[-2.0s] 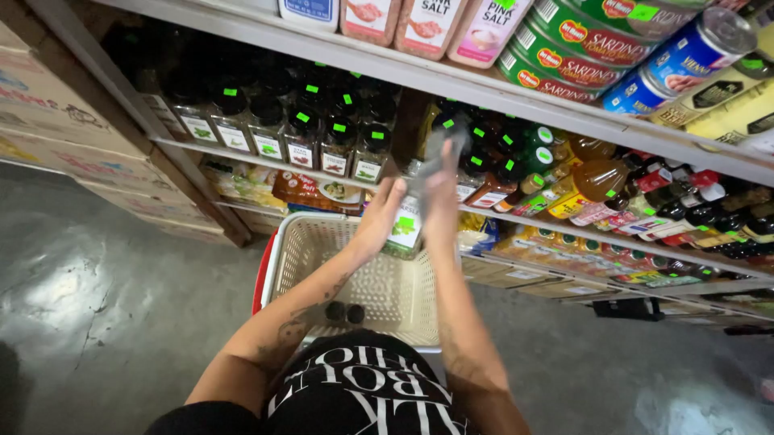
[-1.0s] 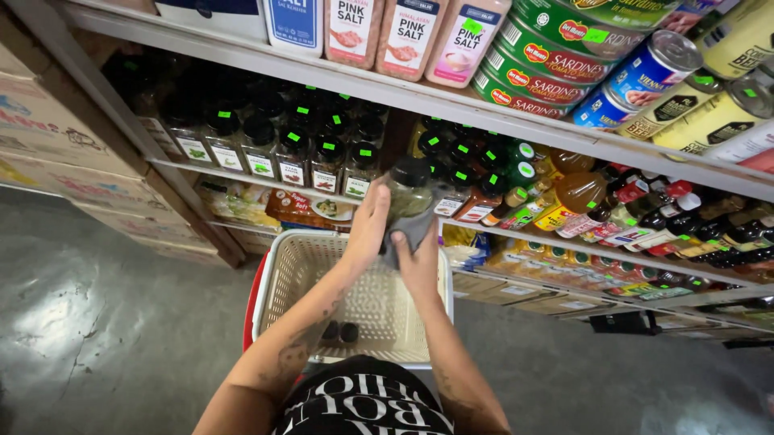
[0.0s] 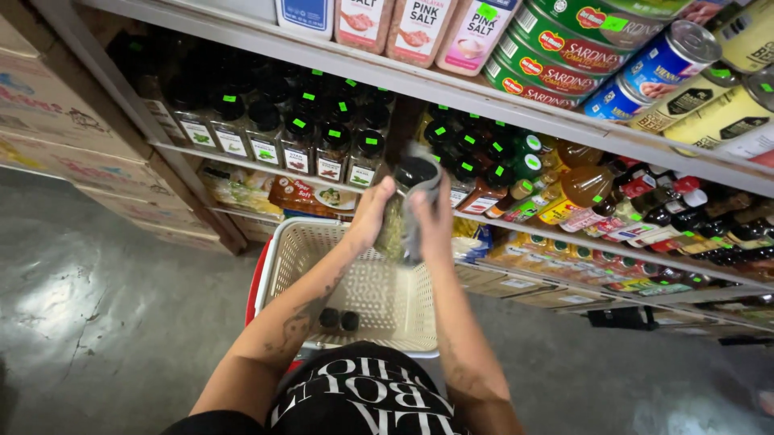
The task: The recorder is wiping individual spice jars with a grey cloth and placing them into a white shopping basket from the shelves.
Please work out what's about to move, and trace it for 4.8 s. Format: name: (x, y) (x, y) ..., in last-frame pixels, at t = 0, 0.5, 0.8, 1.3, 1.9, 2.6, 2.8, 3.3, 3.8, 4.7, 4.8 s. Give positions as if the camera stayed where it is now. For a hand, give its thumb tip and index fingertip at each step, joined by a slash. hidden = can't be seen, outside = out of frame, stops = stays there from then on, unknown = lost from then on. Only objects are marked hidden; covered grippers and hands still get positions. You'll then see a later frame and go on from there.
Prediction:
grey cloth: (420, 211) (396, 237) (409, 224) (397, 242) (447, 253) (449, 184) (408, 175) (438, 197) (430, 216) (437, 270) (433, 288)
parsley spice jar with black lid: (403, 208) (407, 175) (412, 184) (393, 178) (390, 194) (407, 218) (403, 228) (407, 216) (410, 203) (411, 224) (412, 233)
left hand: (387, 180)/(401, 191) (365, 164)/(390, 158) (397, 181)/(398, 162) (363, 166)/(391, 162) (375, 179)/(382, 173) (410, 218)/(391, 176) (419, 236)/(398, 192) (404, 199)/(398, 181) (397, 178)/(411, 186) (399, 214)/(389, 190) (404, 233)/(393, 198)
right hand: (424, 189)/(441, 164) (389, 219)/(439, 192) (430, 196)/(443, 169) (389, 229)/(436, 196) (473, 211)/(486, 198) (464, 174)/(468, 166) (413, 196)/(431, 167) (434, 213)/(436, 201) (437, 225)/(445, 202) (439, 227)/(437, 215) (416, 262)/(420, 233)

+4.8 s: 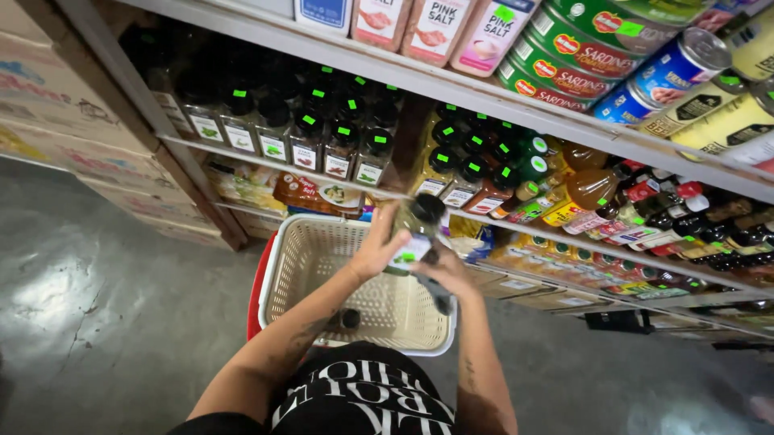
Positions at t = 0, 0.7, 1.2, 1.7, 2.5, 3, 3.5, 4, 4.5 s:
grey cloth: (435, 288) (421, 222) (412, 200) (408, 199) (397, 213) (389, 268) (382, 310) (368, 325) (397, 292)
parsley spice jar with black lid: (414, 232) (404, 188) (403, 162) (400, 161) (404, 151) (408, 150) (405, 142) stops
thyme spice jar with black lid: (350, 319) (350, 319) (350, 319) (350, 319) (350, 319) (350, 319) (350, 319) (354, 298) (371, 277)
left hand: (408, 233)/(397, 197) (385, 209)/(383, 184) (388, 190)/(381, 170) (384, 203)/(380, 174) (391, 202)/(388, 173) (401, 194)/(391, 177) (366, 294)/(364, 287) (365, 289)/(358, 285) (372, 305)/(373, 261)
right hand: (419, 261)/(423, 232) (405, 211)/(423, 199) (402, 196)/(421, 191) (399, 194)/(417, 190) (394, 211)/(408, 179) (394, 203)/(409, 179) (372, 288)/(381, 279) (365, 312)/(376, 303) (386, 277)/(397, 264)

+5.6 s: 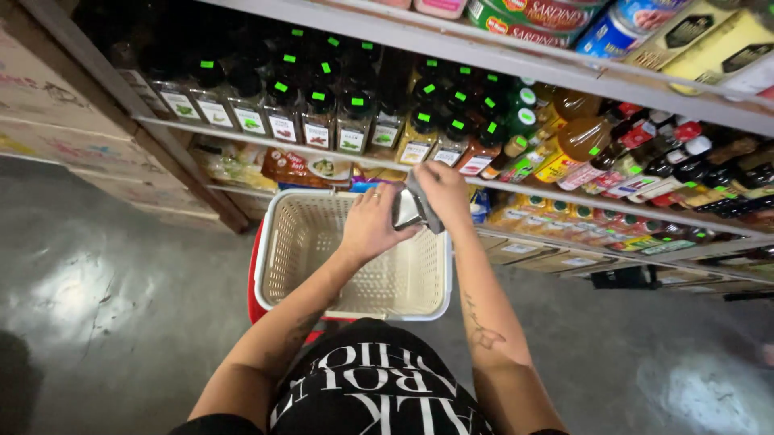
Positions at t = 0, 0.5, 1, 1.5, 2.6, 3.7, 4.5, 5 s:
grey cloth: (424, 203) (419, 128) (430, 134) (440, 170) (412, 174) (411, 196) (371, 202) (407, 256)
thyme spice jar with black lid: (405, 208) (381, 178) (403, 190) (434, 142) (400, 116) (411, 145) (378, 136) (390, 186)
left hand: (418, 230)/(396, 183) (382, 150)/(379, 145) (401, 161)/(404, 157) (421, 145)/(411, 132) (401, 130)/(390, 124) (412, 151)/(382, 116) (381, 132)/(379, 132) (403, 214)/(387, 165)
right hand: (417, 171)/(420, 171) (411, 136)/(418, 104) (431, 145)/(443, 114) (420, 181)/(460, 147) (433, 154)/(436, 134) (426, 164)/(427, 161) (377, 172)/(402, 135) (385, 228)/(402, 192)

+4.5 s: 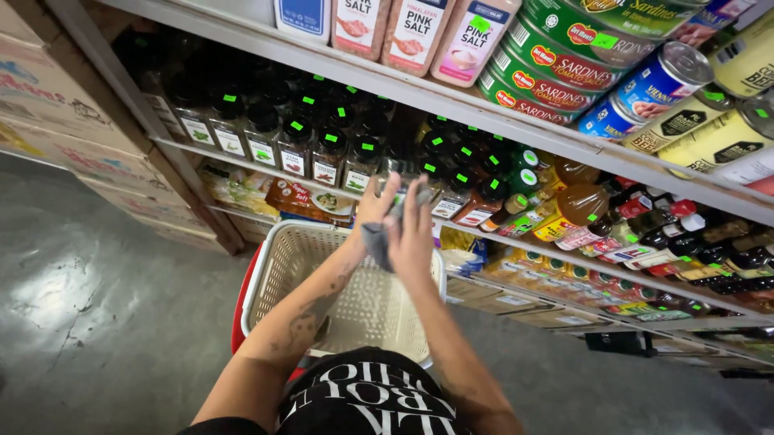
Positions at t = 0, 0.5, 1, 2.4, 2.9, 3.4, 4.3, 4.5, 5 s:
grey cloth: (380, 242) (407, 297) (393, 256) (386, 259) stops
thyme spice jar with black lid: (399, 187) (403, 235) (397, 209) (395, 181) (395, 178) (396, 174) (399, 163) stops
left hand: (396, 177)/(393, 175) (409, 256)/(397, 207) (382, 225)/(378, 200) (379, 221)/(376, 199) (380, 218)/(377, 197) (380, 219)/(378, 192) (385, 215)/(381, 186) stops
right hand: (388, 215)/(416, 183) (388, 266)/(409, 233) (397, 229)/(413, 208) (386, 227)/(400, 203) (386, 226)/(404, 199) (385, 227)/(401, 197) (385, 217)/(407, 189) stops

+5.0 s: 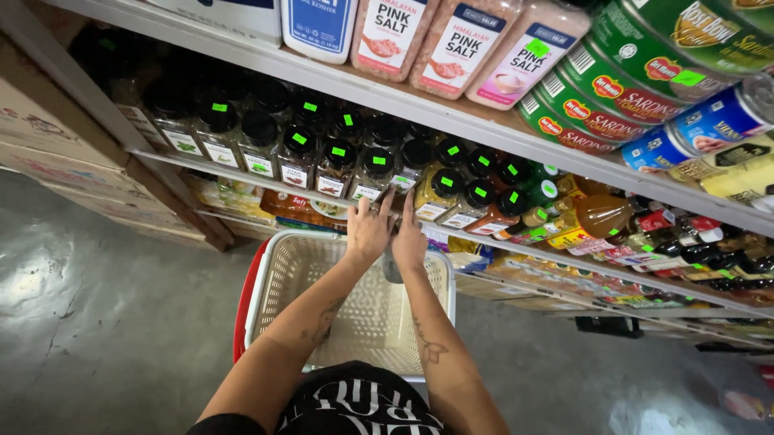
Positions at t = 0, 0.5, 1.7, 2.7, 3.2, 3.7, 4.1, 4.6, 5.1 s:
grey cloth: (391, 263) (375, 292) (403, 282) (437, 259) (402, 252) (441, 257) (449, 259) (460, 255) (513, 249)
thyme spice jar with black lid: hidden hidden (362, 282) (430, 239) (418, 210) (435, 228) (433, 260) (439, 262) (441, 263)
left hand: (394, 215)/(389, 185) (365, 259)/(369, 243) (372, 301)/(358, 269) (417, 212)/(412, 192) (396, 200)/(403, 206) (421, 209)/(418, 191) (434, 262)/(413, 212) (444, 275)/(427, 220) (447, 262)/(426, 212)
right hand: (393, 220)/(415, 190) (384, 262)/(388, 254) (423, 255)/(410, 256) (453, 246)/(443, 233) (406, 250)/(430, 218) (410, 263)/(456, 232) (439, 235)/(472, 207) (486, 213)/(467, 194) (508, 240)/(493, 216)

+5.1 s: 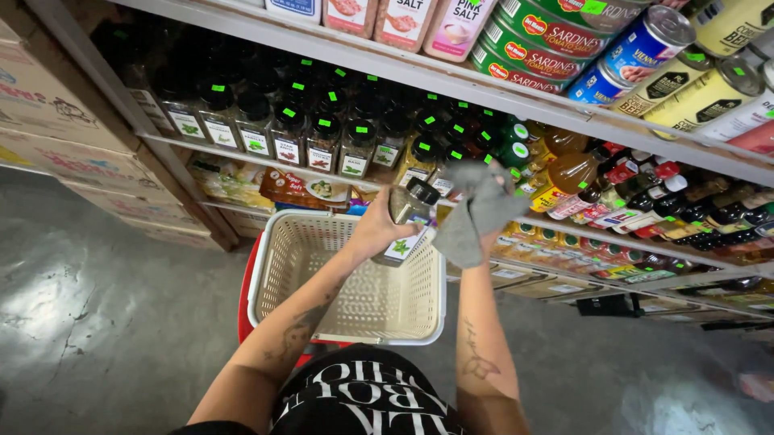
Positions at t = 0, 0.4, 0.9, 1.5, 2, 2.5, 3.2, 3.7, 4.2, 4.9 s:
grey cloth: (476, 211) (419, 228) (427, 199) (431, 216) (401, 262) (428, 208) (418, 226) (427, 192) (415, 202) (406, 248)
thyme spice jar with black lid: (408, 222) (395, 230) (405, 226) (410, 215) (406, 215) (407, 234) (403, 189) (410, 213) (401, 196) (386, 206)
left hand: (419, 229)/(400, 188) (414, 241)/(407, 203) (411, 218)/(394, 193) (400, 186)/(387, 182) (398, 186)/(400, 181) (406, 200)/(410, 194) (383, 172)/(372, 170) (420, 235)/(402, 189) (403, 201)/(387, 184) (372, 197)/(369, 183)
right hand: (470, 203)/(458, 185) (445, 179)/(444, 184) (429, 187)/(436, 162) (442, 190)/(431, 177) (438, 212)/(412, 203) (447, 181)/(426, 177) (429, 215)/(430, 200) (431, 203)/(442, 178) (419, 203)/(438, 180) (412, 247)/(418, 231)

